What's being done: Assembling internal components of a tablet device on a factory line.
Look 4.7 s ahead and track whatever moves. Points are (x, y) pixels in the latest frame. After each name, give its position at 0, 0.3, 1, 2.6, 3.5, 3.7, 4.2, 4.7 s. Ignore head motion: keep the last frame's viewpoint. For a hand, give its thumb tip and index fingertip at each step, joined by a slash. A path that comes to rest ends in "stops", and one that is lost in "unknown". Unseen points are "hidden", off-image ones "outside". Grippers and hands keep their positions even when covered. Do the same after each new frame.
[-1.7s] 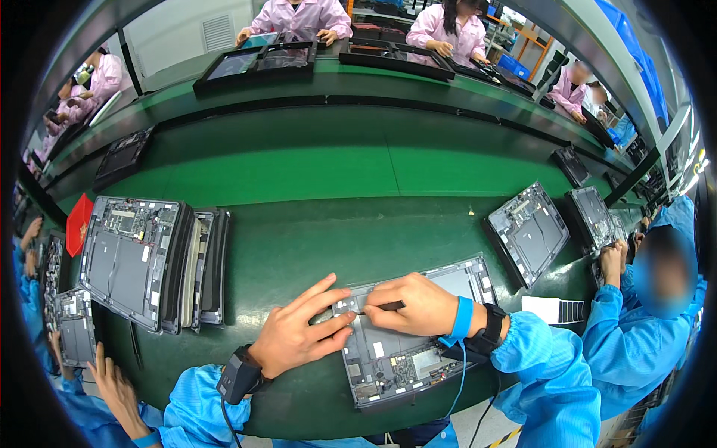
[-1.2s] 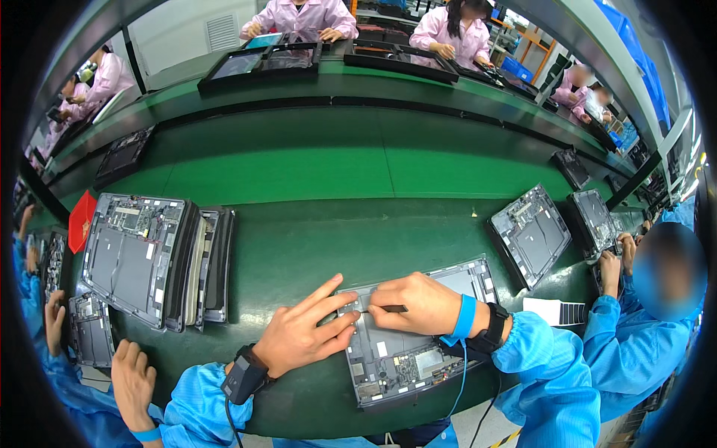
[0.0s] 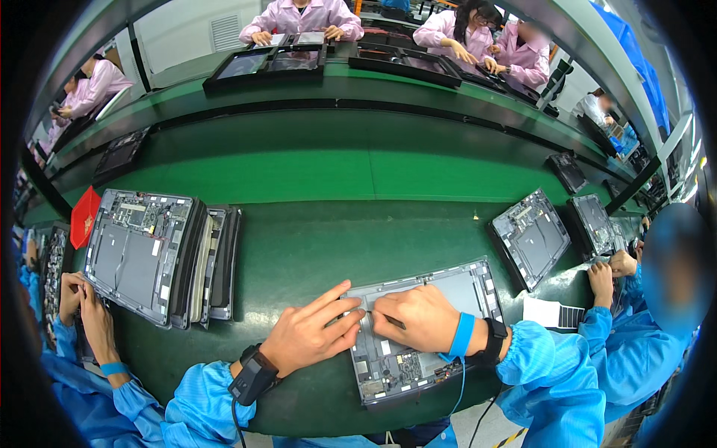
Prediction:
black tweezers: (392, 320) (397, 323) (403, 350) hidden (437, 360) (432, 360) (433, 364) (432, 357)
left hand: (350, 324)/(360, 315) (352, 323)/(360, 314) (354, 318)/(363, 311) (361, 357)/(376, 342) (357, 368)/(375, 355) stops
right hand: (375, 320)/(384, 318) (378, 321)/(388, 326) (386, 342)/(395, 345) (383, 358)/(394, 357) (416, 357)/(421, 359) stops

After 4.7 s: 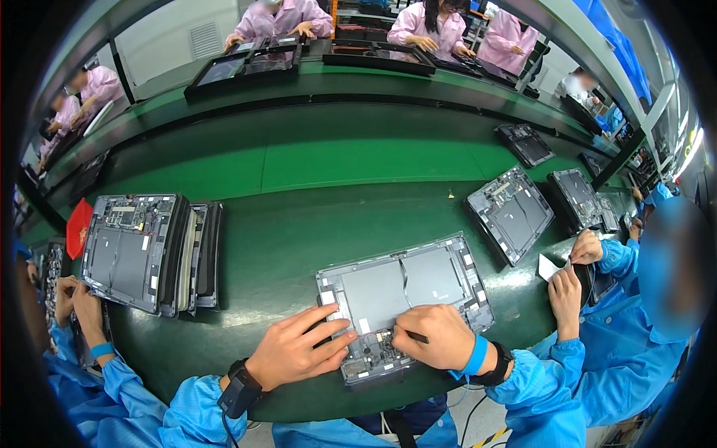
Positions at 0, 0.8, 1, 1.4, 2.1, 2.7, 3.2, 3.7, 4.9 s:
open gray tablet chassis: (403, 309) (403, 309) (403, 308) (402, 307) (401, 310) (402, 308) (402, 308) (402, 308) (388, 319)
black tweezers: (414, 336) (411, 323) (413, 334) (411, 332) (411, 323) (415, 329) (412, 337) (409, 317) (490, 285)
left hand: (340, 349)/(354, 335) (338, 352)/(348, 338) (339, 353)/(350, 339) (339, 354)/(349, 341) (342, 350)/(352, 339) (340, 352)/(345, 343) (337, 353)/(350, 346) (338, 355)/(349, 345) (305, 323)/(294, 302)
right hand: (396, 337)/(405, 336) (397, 330)/(401, 329) (394, 335)/(399, 330) (394, 334)/(396, 332) (399, 329)/(399, 327) (396, 333)/(399, 332) (396, 337)/(400, 334) (396, 330)/(402, 329) (492, 269)/(462, 254)

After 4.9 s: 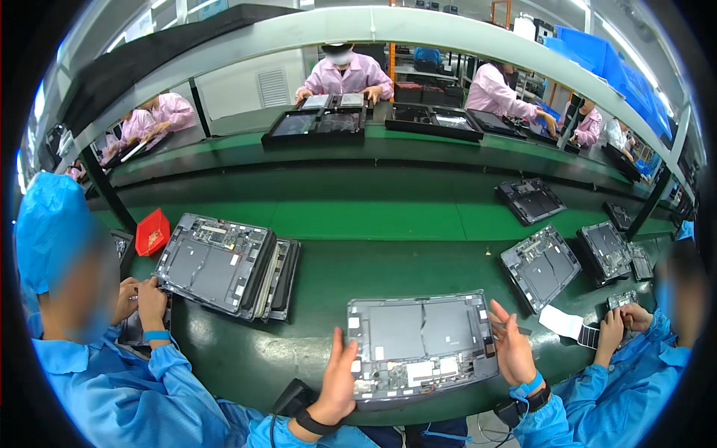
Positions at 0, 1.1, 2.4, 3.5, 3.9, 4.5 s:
open gray tablet chassis: (422, 344) (358, 307) (195, 256) stops
open gray tablet chassis on foam sheet: (541, 267) (541, 267) (536, 266) (477, 269) (445, 327) (436, 364)
black tweezers: (513, 328) (432, 267) hidden hidden (501, 325) (508, 377)
left hand: (355, 343)/(348, 329) (308, 324)/(318, 313) unknown
right hand: (515, 314)/(492, 302) (410, 284)/(407, 291) (528, 297)/(536, 307) (481, 303)/(492, 304) (492, 330)/(489, 314) (489, 380)/(478, 384)

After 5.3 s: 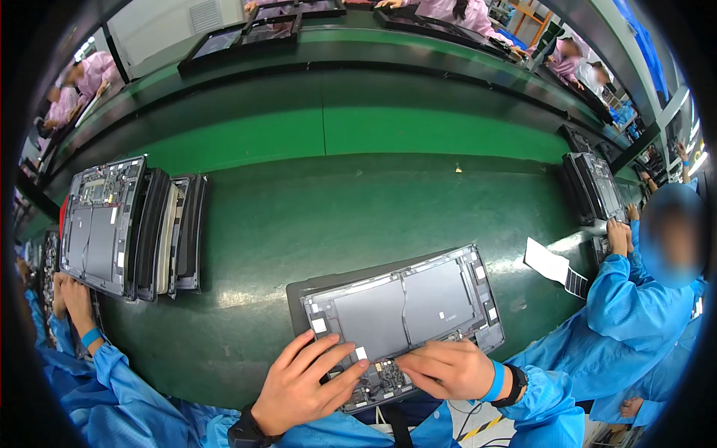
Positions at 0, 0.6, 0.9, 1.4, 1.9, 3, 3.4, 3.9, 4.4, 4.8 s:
open gray tablet chassis on foam sheet: (403, 326) (404, 328) (403, 328) (405, 327) (393, 354) (50, 222) (43, 209) stops
black tweezers: (458, 360) (426, 367) (425, 368) (546, 313) (494, 307) (483, 279) (603, 410) hidden hidden hidden
left hand: (348, 381)/(364, 366) (334, 384)/(348, 373) (336, 386)/(347, 375) (311, 373)/(276, 328) (355, 355)/(316, 345) (90, 237)/(99, 249) unknown
right hand: (407, 371)/(401, 359) (406, 366)/(401, 356) (404, 368)/(400, 357) (541, 294)/(525, 288) (487, 294)/(475, 294) (475, 273)/(453, 281) (594, 383)/(586, 365) (561, 427)/(547, 426) (402, 193)/(383, 213) (395, 202)/(384, 214)

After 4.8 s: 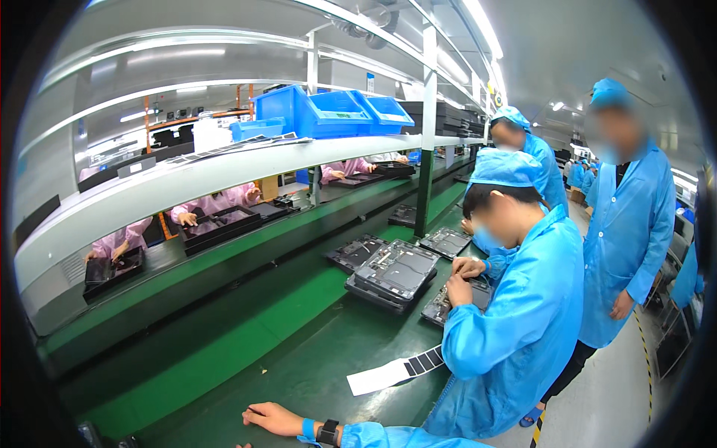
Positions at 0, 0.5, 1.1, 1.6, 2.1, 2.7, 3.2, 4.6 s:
open gray tablet chassis: (454, 302) (454, 302) (454, 302) (454, 302) (454, 302) (285, 404) (298, 432) outside
left hand: outside outside (330, 447)/(324, 438) outside outside (281, 433)/(295, 442) outside outside
right hand: (243, 412)/(247, 420) (248, 423)/(251, 429) (260, 439)/(263, 441) (260, 443)/outside (342, 431)/(348, 429) (320, 408)/(324, 393) (330, 423)/(336, 416) outside

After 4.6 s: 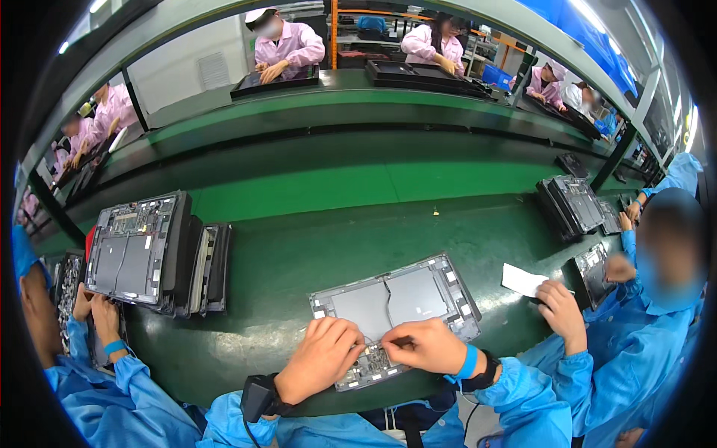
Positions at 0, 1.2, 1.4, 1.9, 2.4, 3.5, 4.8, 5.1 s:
black tweezers: (401, 342) (392, 326) (395, 325) (394, 324) hidden (393, 329) (390, 331) (396, 330)
left hand: (361, 352)/(358, 342) (352, 368)/(363, 351) (351, 364)/(360, 354) (322, 365)/(333, 355) (327, 365)/(335, 359) (331, 373)/(332, 360) (327, 362)/(341, 347) (312, 333)/(319, 319)
right hand: (384, 347)/(384, 340) (381, 335)/(378, 334) stops

